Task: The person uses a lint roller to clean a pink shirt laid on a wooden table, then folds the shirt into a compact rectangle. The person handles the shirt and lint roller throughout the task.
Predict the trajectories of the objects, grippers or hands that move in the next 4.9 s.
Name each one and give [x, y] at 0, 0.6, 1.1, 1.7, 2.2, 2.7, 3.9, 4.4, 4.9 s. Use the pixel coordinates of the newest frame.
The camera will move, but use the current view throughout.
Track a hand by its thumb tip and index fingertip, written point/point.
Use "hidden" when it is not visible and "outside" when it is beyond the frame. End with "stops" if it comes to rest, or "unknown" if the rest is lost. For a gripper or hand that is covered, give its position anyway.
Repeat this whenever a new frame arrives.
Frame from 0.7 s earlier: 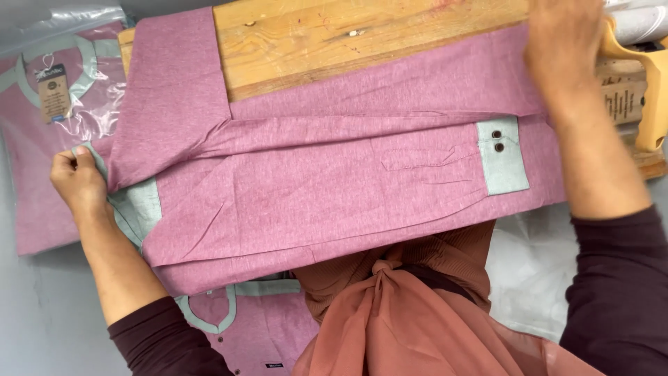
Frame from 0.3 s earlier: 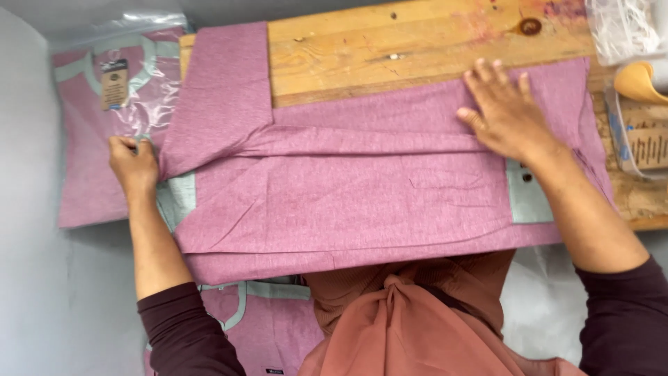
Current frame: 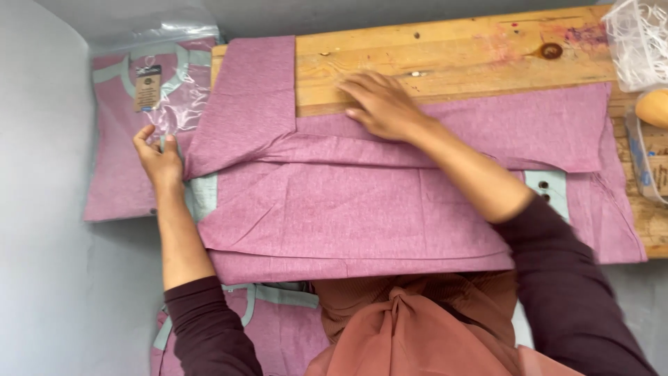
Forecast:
pink long-sleeved shirt with pale green cuffs: [391, 193] [395, 189] [399, 190] [387, 188] [399, 190] [400, 183] [418, 192] [407, 189] [404, 187]
left hand: [168, 137]/[152, 128] [164, 136]/[144, 120] [150, 139]/[142, 129] [157, 141]/[150, 127] [184, 143]/[159, 146] [185, 155]/[174, 130] [267, 199]/[283, 181] [307, 238]/[309, 235] [255, 178]/[261, 179]
right hand: [346, 114]/[336, 82] [313, 134]/[299, 143] [315, 66]/[280, 60] [421, 307]/[370, 265] [453, 288]/[450, 284] [432, 280]/[425, 262] [521, 347]/[503, 364] [498, 320]/[477, 334] [566, 224]/[567, 209]

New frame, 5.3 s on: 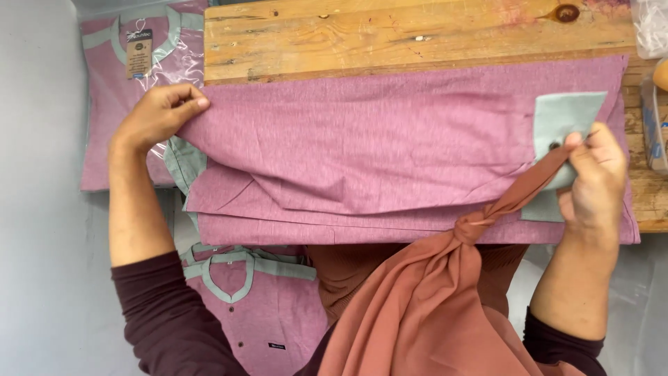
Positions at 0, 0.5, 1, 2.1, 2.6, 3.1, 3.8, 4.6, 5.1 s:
pink long-sleeved shirt with pale green cuffs: [402, 159] [398, 160] [398, 160] [395, 167] [406, 167] [409, 160] [410, 166] [389, 161] [435, 157]
left hand: [208, 104]/[206, 116] [263, 183]/[290, 169] [181, 155]/[173, 148] [306, 183]/[296, 140] [350, 156]/[343, 106] [434, 104]/[440, 70] [570, 60]/[584, 74] [515, 158]/[519, 156] [656, 111]/[639, 129]
right hand: [564, 136]/[571, 137] [434, 263]/[419, 265] [453, 250]/[430, 253] [418, 177]/[427, 134] [517, 143]/[553, 94] [613, 188]/[629, 164] [571, 236]/[579, 249] [544, 155]/[559, 147] [654, 119]/outside

